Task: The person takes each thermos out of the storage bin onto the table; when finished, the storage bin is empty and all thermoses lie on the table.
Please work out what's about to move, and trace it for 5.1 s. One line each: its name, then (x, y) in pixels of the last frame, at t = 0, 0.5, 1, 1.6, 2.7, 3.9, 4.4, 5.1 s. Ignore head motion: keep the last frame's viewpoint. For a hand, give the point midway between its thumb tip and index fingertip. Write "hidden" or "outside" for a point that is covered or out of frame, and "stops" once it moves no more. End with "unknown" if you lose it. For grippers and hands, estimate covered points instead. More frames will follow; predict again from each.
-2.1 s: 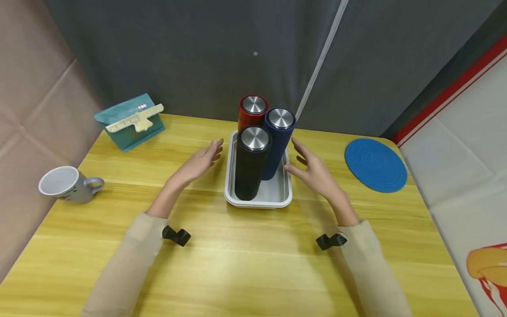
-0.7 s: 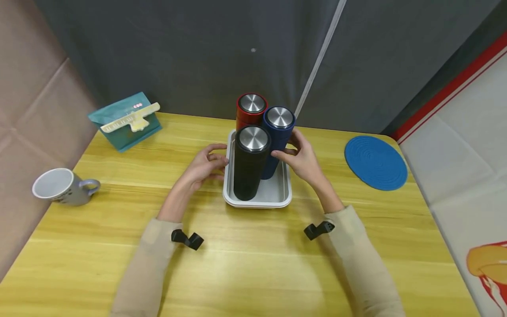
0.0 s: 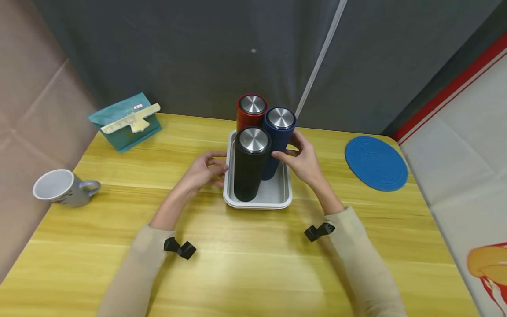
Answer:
blue thermos: (277, 142) (278, 139) (280, 130) (292, 115) (320, 127) (310, 132) stops
right hand: (277, 141) (279, 137) (283, 128) (296, 110) (326, 121) (314, 128) stops

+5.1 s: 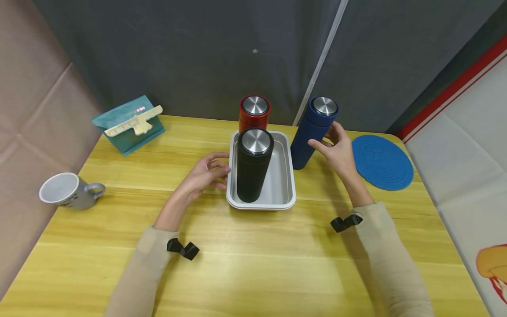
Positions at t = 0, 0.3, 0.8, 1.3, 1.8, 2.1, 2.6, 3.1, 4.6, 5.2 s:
black thermos: (253, 166) (253, 166) (253, 166) (253, 166) (253, 166) (253, 166) (254, 165) (253, 166) (268, 150) (288, 137)
right hand: (317, 129) (319, 129) (325, 137) (318, 158) (286, 165) (272, 168) (259, 167) (257, 166) (272, 151) (292, 138)

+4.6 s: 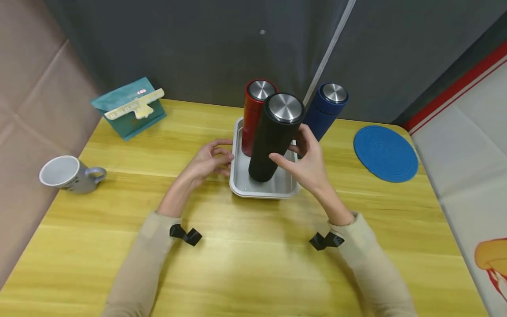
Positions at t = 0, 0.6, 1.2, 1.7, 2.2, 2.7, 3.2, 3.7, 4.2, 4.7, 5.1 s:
black thermos: (273, 139) (294, 126) (322, 119) (345, 120) (352, 129) (352, 126) (347, 124) stops
right hand: (278, 140) (300, 127) (327, 119) (352, 120) (358, 128) (359, 123) (353, 123) stops

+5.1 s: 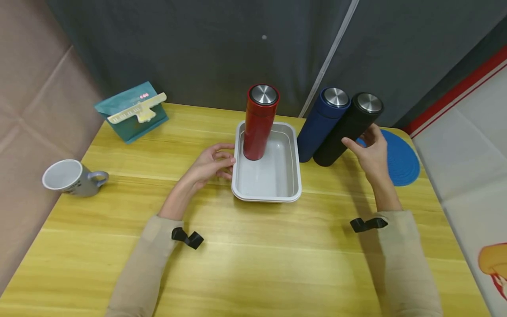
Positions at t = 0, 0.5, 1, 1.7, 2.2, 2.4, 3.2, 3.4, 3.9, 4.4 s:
right hand: (351, 128) (354, 134) (354, 149) (299, 146) (277, 137) (271, 129) (262, 120) (261, 120) (264, 121) (268, 125)

